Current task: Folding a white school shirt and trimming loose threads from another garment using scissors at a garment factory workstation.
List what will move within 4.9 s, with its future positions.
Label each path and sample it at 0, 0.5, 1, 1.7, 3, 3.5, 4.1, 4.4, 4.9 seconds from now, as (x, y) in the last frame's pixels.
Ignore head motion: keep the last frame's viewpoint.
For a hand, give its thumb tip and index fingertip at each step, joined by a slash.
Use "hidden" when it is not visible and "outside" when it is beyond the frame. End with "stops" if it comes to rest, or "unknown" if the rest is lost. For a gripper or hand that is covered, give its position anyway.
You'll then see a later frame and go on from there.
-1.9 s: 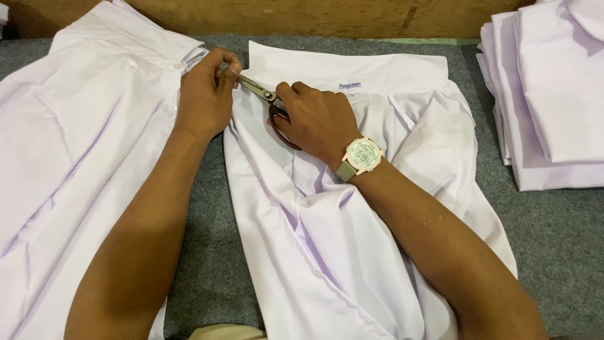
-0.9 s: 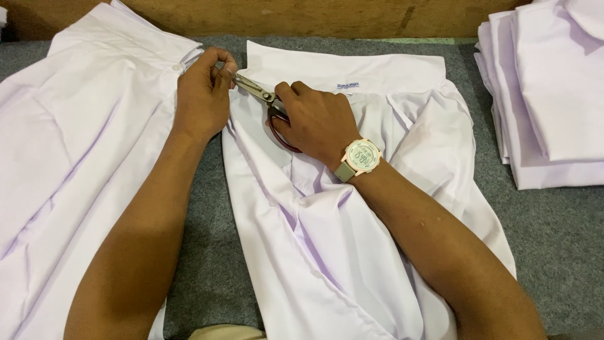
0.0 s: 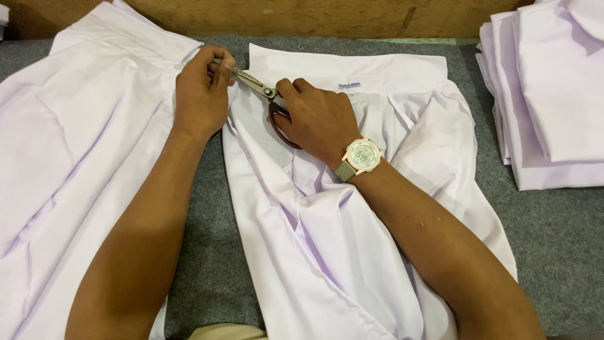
scissors with dark red handles: (270, 94) (278, 97) (281, 92) (281, 105) (277, 106) (283, 100) (281, 101) (281, 101) (277, 99)
left hand: (227, 61)/(234, 67) (213, 54)/(216, 59) (207, 60)/(210, 54) (229, 90)/(243, 84) (222, 76)/(232, 77) (236, 84)/(241, 82) (224, 79)/(234, 80) (227, 73)/(234, 78) (232, 68)/(236, 72)
right hand: (276, 114)/(289, 97) (282, 117)/(294, 97) (287, 110)/(295, 92) (292, 122)/(294, 106) (290, 121)/(302, 117) (291, 117)/(303, 109) (291, 118)/(300, 107) (289, 119)/(297, 102) (286, 117)/(294, 101)

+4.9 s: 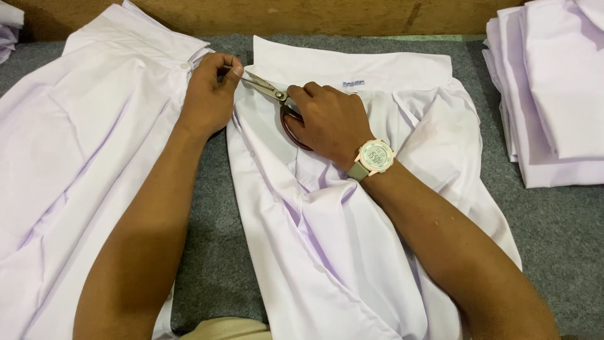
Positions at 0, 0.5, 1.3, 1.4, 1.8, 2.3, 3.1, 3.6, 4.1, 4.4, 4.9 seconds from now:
scissors with dark red handles: (281, 97) (277, 91) (270, 84) (271, 85) (270, 84) (273, 84) (276, 86) (285, 88) (280, 98) (275, 95) (267, 88)
left hand: (237, 67)/(241, 71) (242, 63)/(244, 71) (246, 62)/(245, 70) (246, 62)/(245, 71) (245, 60)/(244, 69) (239, 55)/(238, 61) (224, 50)/(224, 58) (232, 66)/(238, 66) (241, 66)/(244, 70) (238, 63)/(240, 69) (243, 63)/(243, 68)
right hand: (290, 115)/(298, 99) (285, 110)/(294, 93) (279, 102)/(287, 85) (278, 103)/(287, 85) (280, 101)/(286, 82) (281, 103)/(288, 81) (285, 104)/(292, 83) (293, 106)/(303, 92) (289, 115)/(296, 99) (282, 113)/(292, 98) (278, 107)/(287, 95)

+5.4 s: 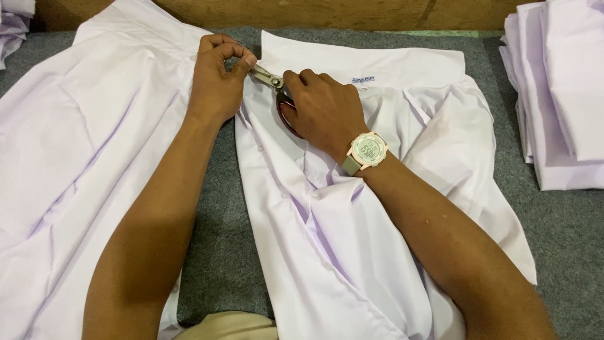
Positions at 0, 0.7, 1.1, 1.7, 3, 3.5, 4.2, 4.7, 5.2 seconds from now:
scissors with dark red handles: (277, 84) (277, 84) (310, 60) (317, 65) (294, 88) (293, 88) (291, 88) (288, 86) (286, 85)
left hand: (253, 55)/(252, 60) (248, 52)/(251, 57) (221, 58)/(215, 32) (237, 62)/(247, 66) (243, 68)/(251, 72) (244, 64)/(251, 71) stops
right hand: (284, 105)/(295, 86) (286, 104)/(295, 87) (312, 81)/(323, 61) (321, 86)/(332, 72) (307, 103)/(315, 97) (305, 103)/(313, 96) (305, 102)/(313, 96) (303, 99)/(310, 95) (299, 100)/(306, 91)

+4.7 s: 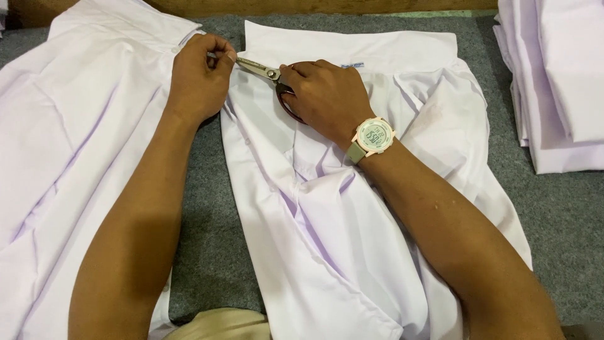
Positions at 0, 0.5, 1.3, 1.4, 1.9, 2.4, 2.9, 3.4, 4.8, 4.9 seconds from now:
scissors with dark red handles: (274, 76) (271, 74) (267, 73) (268, 73) (285, 55) (294, 57) (293, 58) (294, 50) (463, 52) (464, 52)
white school shirt with blue collar label: (346, 179) (346, 179) (346, 179) (345, 179) (347, 180) (347, 180) (348, 180) (349, 179) (359, 183) (356, 182)
left hand: (228, 54)/(235, 57) (229, 54)/(235, 57) (230, 54)/(236, 57) (230, 52)/(235, 55) (195, 53)/(197, 42) (224, 50)/(235, 61) (239, 65)/(241, 71) (245, 65)/(242, 56) (315, 117)/(324, 85) (293, 97)/(306, 74)
right hand: (290, 88)/(297, 84) (285, 89)/(293, 80) (282, 87)/(289, 79) (281, 87)/(286, 74) (295, 77)/(301, 54) (302, 78)/(311, 59) (302, 80)/(311, 61) (302, 74)/(307, 47) (459, 73)/(480, 53) (462, 72)/(483, 52)

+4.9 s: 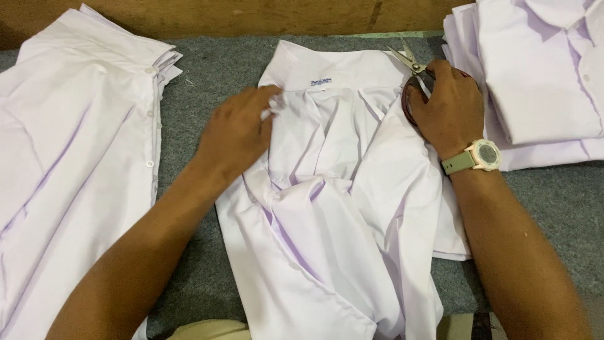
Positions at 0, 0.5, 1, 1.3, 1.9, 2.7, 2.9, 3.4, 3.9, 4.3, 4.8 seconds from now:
scissors with dark red handles: (416, 69) (424, 79) (425, 77) (433, 88) (431, 92) (431, 92) (431, 92) (431, 92) (430, 94) (439, 121) (436, 119)
white school shirt with blue collar label: (330, 191) (326, 194) (324, 192) (327, 194) (330, 192) (311, 190) (313, 192) (318, 201) stops
left hand: (265, 114)/(275, 92) (228, 89)/(220, 59) (215, 127)/(192, 131) (252, 115)/(228, 93) (246, 123)/(235, 134) (354, 232)/(387, 212) (357, 241)/(389, 222) (385, 193)/(389, 186) (382, 192)/(381, 191) (383, 191)/(384, 186) (382, 189)/(379, 189)
right hand: (417, 87)/(432, 69) (424, 92)/(440, 86) (412, 95)/(434, 94) (404, 120)/(438, 142) (458, 177)/(469, 182) (414, 152)/(431, 171) (414, 166)/(432, 174) (434, 128)/(448, 120) (425, 119)/(443, 103) (454, 145)/(471, 122) (423, 141)/(448, 119)

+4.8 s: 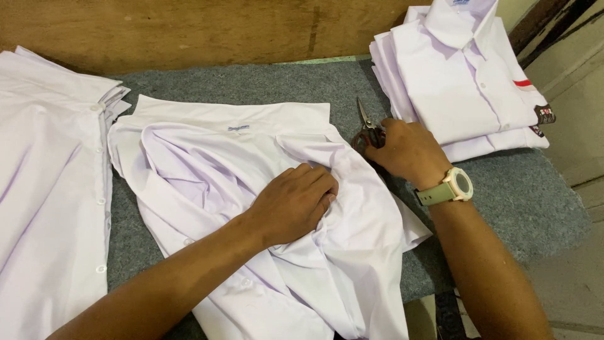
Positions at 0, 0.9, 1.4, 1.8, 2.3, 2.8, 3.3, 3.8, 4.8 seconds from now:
scissors with dark red handles: (370, 128) (377, 235) (368, 230) (366, 225) (361, 221) (354, 218) stops
left hand: (332, 195)/(330, 195) (331, 192)/(328, 197) (313, 196)/(329, 193) (313, 189)/(332, 188) (317, 188)/(329, 191) (320, 186)/(327, 191) (318, 186)/(325, 191) (318, 185)/(325, 191) (317, 176)/(319, 182)
right hand: (363, 148)/(382, 127) (383, 273)/(389, 229) (375, 261)/(383, 223) (372, 257)/(381, 220) (368, 251)/(377, 216) (361, 246)/(368, 211) (356, 250)/(368, 215) (357, 255)/(367, 211) (355, 251)/(369, 208)

